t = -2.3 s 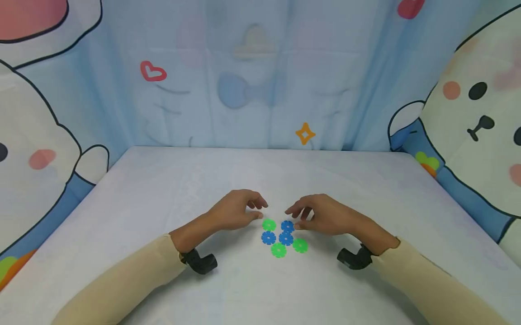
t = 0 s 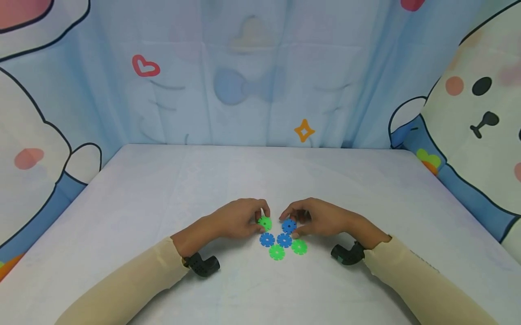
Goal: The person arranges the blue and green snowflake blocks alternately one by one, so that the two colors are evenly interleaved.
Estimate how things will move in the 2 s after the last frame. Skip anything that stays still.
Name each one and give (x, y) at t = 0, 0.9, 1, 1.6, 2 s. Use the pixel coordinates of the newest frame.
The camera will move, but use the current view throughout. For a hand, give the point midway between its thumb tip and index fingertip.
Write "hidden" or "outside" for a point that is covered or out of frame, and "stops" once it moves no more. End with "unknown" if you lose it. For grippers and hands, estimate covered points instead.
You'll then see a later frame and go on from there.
green snowflake block: (265, 223) (265, 225) (265, 224) (260, 180) (255, 184)
blue snowflake block: (289, 226) (289, 226) (289, 226) (276, 182) (270, 185)
left hand: (280, 222) (280, 223) (280, 221) (275, 181) (269, 184)
right hand: (300, 226) (301, 226) (301, 224) (290, 182) (283, 184)

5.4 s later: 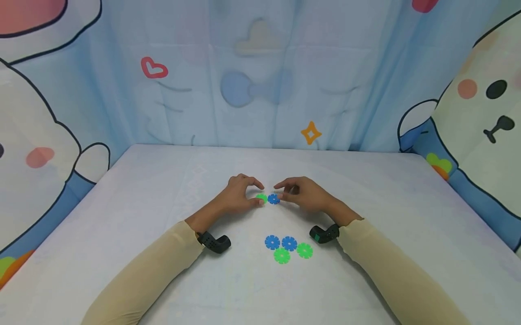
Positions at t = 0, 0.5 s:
right hand: (291, 192) (314, 229)

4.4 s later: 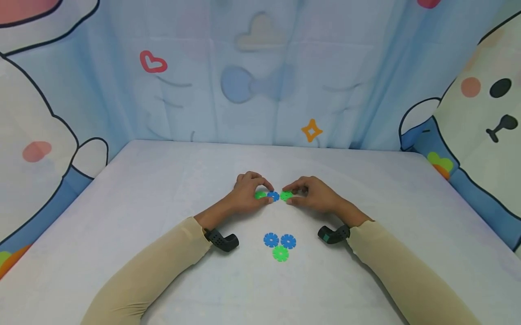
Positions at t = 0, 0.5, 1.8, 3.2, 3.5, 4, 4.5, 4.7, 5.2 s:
blue snowflake block: (288, 241) (288, 241) (288, 241) (292, 242) (292, 242) (292, 243) (292, 244) (293, 244) (297, 235)
left hand: (286, 194) (286, 193) (287, 191) (298, 194) stops
right hand: (299, 195) (299, 194) (304, 221) (303, 240) (302, 242) (301, 243) (302, 243) (303, 243) (308, 233)

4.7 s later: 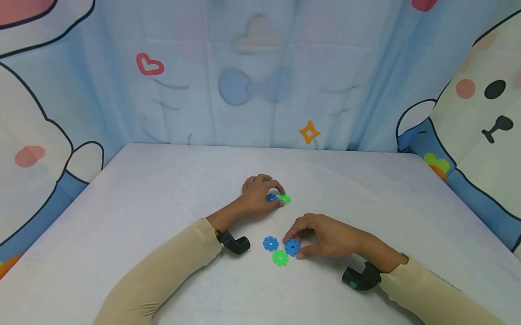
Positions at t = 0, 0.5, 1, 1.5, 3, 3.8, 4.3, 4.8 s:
blue snowflake block: (292, 247) (297, 238) (300, 198) (298, 198) stops
right hand: (303, 246) (308, 236) (312, 197) (309, 198) (311, 197) (313, 195) (305, 219) (294, 256)

